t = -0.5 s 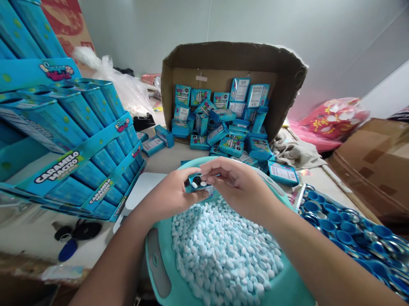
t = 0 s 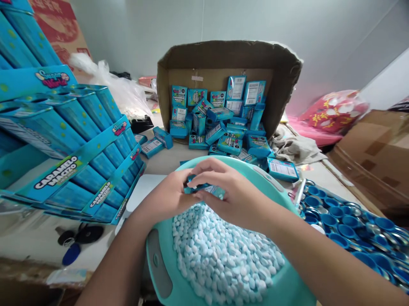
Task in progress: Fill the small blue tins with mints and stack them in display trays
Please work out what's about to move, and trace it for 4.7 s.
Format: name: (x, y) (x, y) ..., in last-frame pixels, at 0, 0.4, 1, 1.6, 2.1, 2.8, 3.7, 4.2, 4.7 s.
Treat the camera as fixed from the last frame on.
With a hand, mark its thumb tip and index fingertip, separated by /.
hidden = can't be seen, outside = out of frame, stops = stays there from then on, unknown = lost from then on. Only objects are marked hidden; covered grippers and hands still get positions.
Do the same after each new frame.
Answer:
small blue tin with round opening: (199, 186) (197, 177) (193, 170) (196, 171) (197, 171) (198, 173) (194, 166) (196, 169) (195, 171)
left hand: (209, 193)/(211, 176) (207, 183)/(205, 165) (202, 174)/(197, 157) (204, 178)/(200, 160) (204, 180)/(202, 164) (202, 183)/(202, 166) (198, 176)/(198, 159) (200, 179)/(200, 163) (201, 180)/(201, 162)
right hand: (204, 190)/(187, 190) (216, 166)/(208, 162) (219, 285)/(188, 231) (214, 244)/(203, 230) (261, 273)/(207, 248) (209, 228)/(191, 222) (189, 257)/(183, 198) (181, 239)/(178, 204) (195, 241)/(187, 229)

